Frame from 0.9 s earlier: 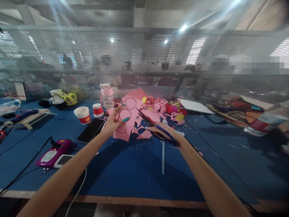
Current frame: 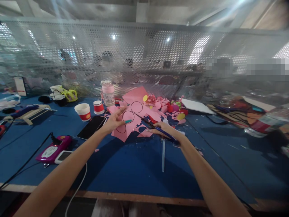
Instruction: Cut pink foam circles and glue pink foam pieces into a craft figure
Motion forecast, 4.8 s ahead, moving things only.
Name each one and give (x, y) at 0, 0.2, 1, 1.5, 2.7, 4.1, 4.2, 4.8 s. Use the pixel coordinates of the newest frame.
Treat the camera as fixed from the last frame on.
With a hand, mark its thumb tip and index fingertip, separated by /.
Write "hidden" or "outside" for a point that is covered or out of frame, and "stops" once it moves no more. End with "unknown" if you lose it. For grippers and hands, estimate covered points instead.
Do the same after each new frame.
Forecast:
pink foam strip with drawn circles: (128, 120) (128, 120) (129, 121) (129, 121) (129, 126) (154, 104) stops
pink foam circle with black outline: hidden hidden hidden hidden hidden (140, 128) (141, 128) (139, 122)
left hand: (128, 122)/(128, 106) (129, 122)/(128, 106) (130, 124)/(130, 108) (130, 124)/(130, 108) (132, 126)/(126, 103) (143, 127)/(144, 116) (143, 128)/(144, 116) (141, 119)/(141, 119)
right hand: (148, 131)/(156, 134) (147, 132)/(157, 134) (144, 131)/(152, 134) (144, 131)/(152, 135) (140, 132)/(150, 135) unknown

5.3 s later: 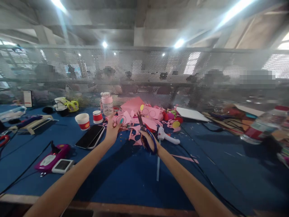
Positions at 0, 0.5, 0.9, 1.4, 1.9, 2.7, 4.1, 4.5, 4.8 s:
pink foam circle with black outline: (121, 121) (127, 114) (131, 116) (133, 117) (133, 117) (128, 121) stops
left hand: (122, 122)/(115, 112) (122, 125)/(125, 116) (126, 129)/(128, 119) (127, 130)/(127, 118) (127, 130)/(129, 118) (127, 123)/(126, 119) (129, 126)/(127, 120) stops

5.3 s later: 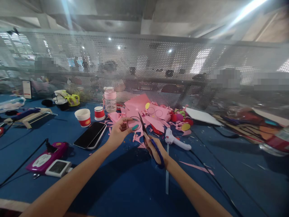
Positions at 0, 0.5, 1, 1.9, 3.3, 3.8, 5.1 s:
right hand: (145, 136)/(143, 143) (146, 136)/(144, 144) (145, 136)/(145, 144) (145, 136)/(147, 146) stops

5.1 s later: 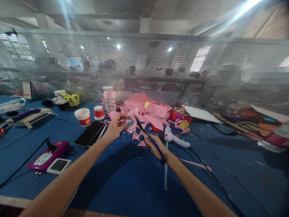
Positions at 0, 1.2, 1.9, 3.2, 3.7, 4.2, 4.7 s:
left hand: (131, 124)/(127, 118) (128, 123)/(126, 117) (130, 122)/(127, 123) (135, 124)/(133, 127) (134, 124)/(132, 128) (135, 123)/(133, 127) (133, 123)/(129, 129)

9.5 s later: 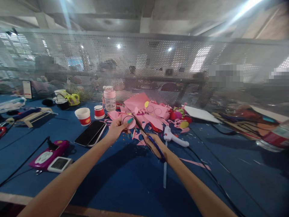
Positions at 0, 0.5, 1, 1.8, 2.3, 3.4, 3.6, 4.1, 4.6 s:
left hand: (132, 121)/(129, 124) (134, 124)/(128, 127) stops
right hand: (143, 134)/(147, 143) (143, 134)/(146, 143) (143, 135)/(146, 143) (141, 135)/(144, 143) (141, 135)/(141, 142) (143, 134)/(145, 144) stops

